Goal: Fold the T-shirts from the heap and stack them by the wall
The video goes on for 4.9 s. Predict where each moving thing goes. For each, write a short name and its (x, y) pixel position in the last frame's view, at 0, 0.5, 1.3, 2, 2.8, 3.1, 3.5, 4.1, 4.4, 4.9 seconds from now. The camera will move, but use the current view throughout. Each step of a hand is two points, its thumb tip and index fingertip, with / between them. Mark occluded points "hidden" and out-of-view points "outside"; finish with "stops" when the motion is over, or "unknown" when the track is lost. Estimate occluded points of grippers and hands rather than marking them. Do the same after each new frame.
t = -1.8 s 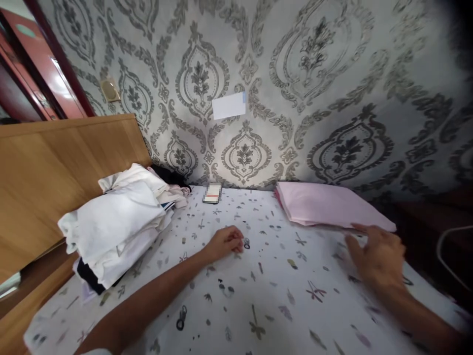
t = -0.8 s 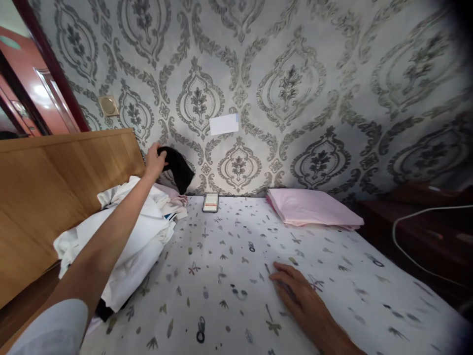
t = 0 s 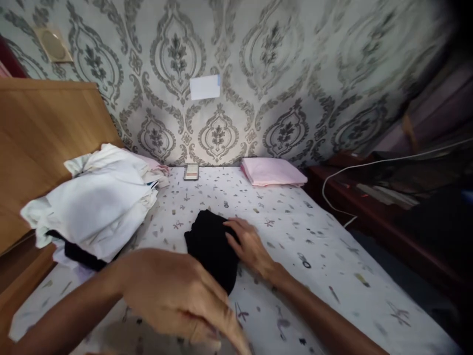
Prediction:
black garment: (211, 245) (217, 263) (224, 235) (221, 236) (209, 245) (207, 250) (214, 260) (209, 253) (209, 251) (211, 236)
left hand: (218, 298)/(225, 300) (206, 235)/(209, 229) (184, 216)/(185, 212) (201, 241)/(199, 232) (148, 243)/(146, 243) (126, 244)/(123, 244) (176, 236)/(175, 227) (156, 213)/(163, 205) (171, 213)/(168, 209) (168, 194)/(169, 193)
right hand: (228, 233)/(222, 224) (212, 234)/(216, 242) (261, 206)/(256, 206) (231, 256)/(230, 243) (248, 277)/(240, 275) (279, 282)/(281, 290) (260, 238)/(260, 223) (256, 223)/(260, 221) (255, 224)/(257, 220) (256, 199)/(254, 191)

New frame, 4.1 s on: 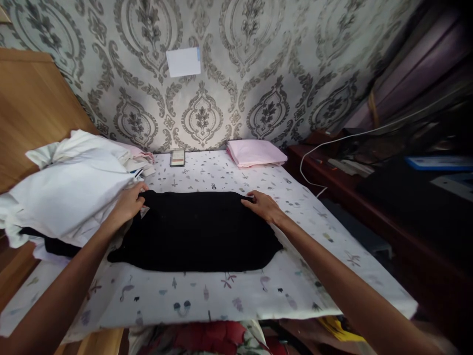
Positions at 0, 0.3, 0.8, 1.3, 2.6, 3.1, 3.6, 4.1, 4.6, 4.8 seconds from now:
black garment: (200, 231) (200, 230) (200, 217) (205, 212) (205, 220) (202, 219) (206, 221) (204, 220) stops
left hand: (143, 200)/(151, 192) (160, 199)/(156, 196) (154, 181)/(155, 179) (176, 222)/(182, 213) (194, 198)/(198, 195) (201, 190)/(204, 183) (204, 191)/(205, 184) (236, 190)/(238, 186) (240, 195)/(235, 180) (238, 194)/(233, 180)
right hand: (243, 200)/(246, 198) (242, 201)/(243, 197) (242, 178)/(240, 171) (237, 216)/(234, 211) (231, 193)/(227, 184) (213, 188)/(203, 183) (235, 172)/(232, 169) (238, 169)/(238, 166) (245, 164)/(241, 159) (227, 172)/(222, 174)

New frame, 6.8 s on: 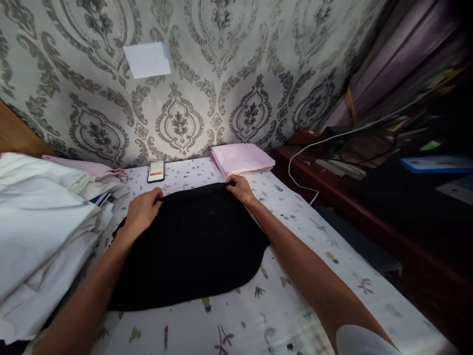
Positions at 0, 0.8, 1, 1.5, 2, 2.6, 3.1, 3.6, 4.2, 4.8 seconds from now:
black garment: (192, 247) (189, 248) (187, 249) (190, 245) (184, 249) (184, 250) (186, 247) (182, 247) (178, 230) (179, 231)
left hand: (159, 202)/(162, 199) (186, 211)/(185, 207) (199, 217)/(191, 201) (157, 224)/(159, 207) (148, 220)/(158, 218) (180, 223)/(178, 204) (168, 228)/(159, 210) (165, 293)/(175, 286) (163, 238)/(162, 239) (172, 243)/(172, 242)
right hand: (227, 187)/(225, 184) (215, 191)/(204, 188) (199, 199)/(197, 190) (204, 202)/(206, 189) (204, 200)/(207, 191) (207, 199)/(210, 191) (223, 199)/(228, 193) (263, 255)/(248, 250) (252, 216)/(246, 217) (254, 216)/(262, 222)

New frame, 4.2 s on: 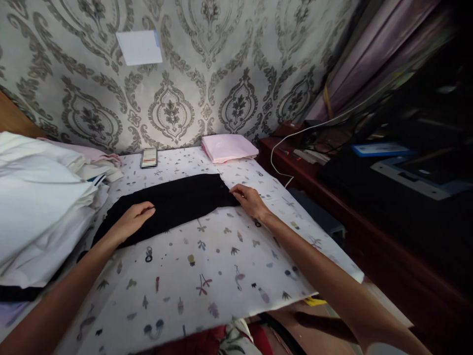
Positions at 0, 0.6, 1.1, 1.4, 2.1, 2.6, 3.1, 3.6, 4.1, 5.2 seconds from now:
left hand: (156, 209)/(156, 212) (165, 214)/(164, 215) (169, 213)/(166, 208) (165, 211)/(166, 202) (159, 217)/(163, 211) (130, 248)/(129, 243) (105, 242)/(104, 248) (118, 212)/(114, 210) (93, 205)/(103, 198) (86, 205)/(95, 203)
right hand: (234, 193)/(230, 195) (234, 192)/(241, 197) (237, 187)/(240, 187) (230, 190)/(230, 184) (229, 187)/(227, 181) (207, 202)/(203, 191) (207, 202)/(203, 191) (207, 202)/(203, 192) (207, 201)/(203, 191) (95, 261)/(88, 262)

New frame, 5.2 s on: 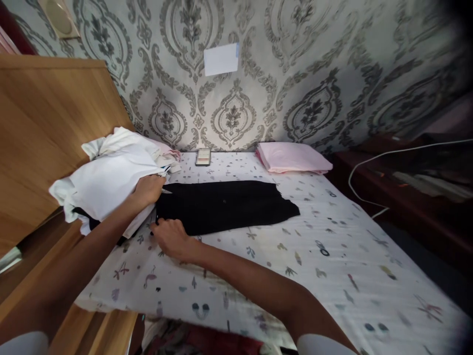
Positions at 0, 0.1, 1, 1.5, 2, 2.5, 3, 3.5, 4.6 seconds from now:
black garment: (220, 206) (221, 206) (237, 204) (240, 203) (237, 205) (233, 205) (231, 204) (248, 203) (248, 204)
left hand: (158, 187)/(163, 187) (160, 189)/(163, 190) (207, 177)/(206, 176) (218, 195)/(222, 186) (192, 188)/(188, 185) (190, 188)/(192, 182) (194, 186)/(196, 181) (240, 172)/(237, 170) (237, 179)/(247, 180)
right hand: (160, 233)/(154, 232) (160, 231)/(153, 230) (228, 214)/(232, 211) (214, 214)/(211, 211) (195, 238)/(201, 217) (200, 227)/(195, 228) (199, 233)/(195, 232) (251, 211)/(257, 215) (253, 212)/(258, 208)

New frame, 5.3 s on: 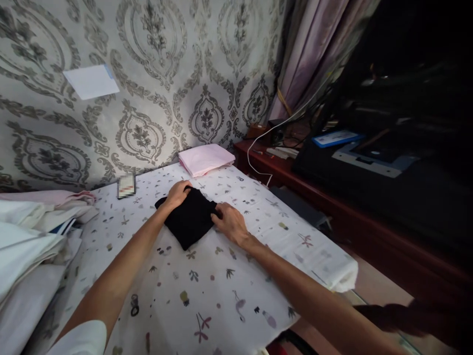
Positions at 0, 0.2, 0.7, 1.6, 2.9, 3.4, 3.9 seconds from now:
black garment: (189, 217) (189, 218) (189, 214) (192, 214) (197, 196) (204, 147) (206, 155)
left hand: (189, 189)/(192, 188) (191, 192)/(194, 190) (190, 189)/(191, 188) (180, 224)/(177, 225) (176, 202)/(173, 198) unknown
right hand: (213, 213)/(215, 215) (212, 214)/(214, 214) (218, 213)/(222, 215) (173, 203)/(167, 193) (206, 168)/(204, 168) (215, 133)/(214, 132) (196, 147)/(199, 141)

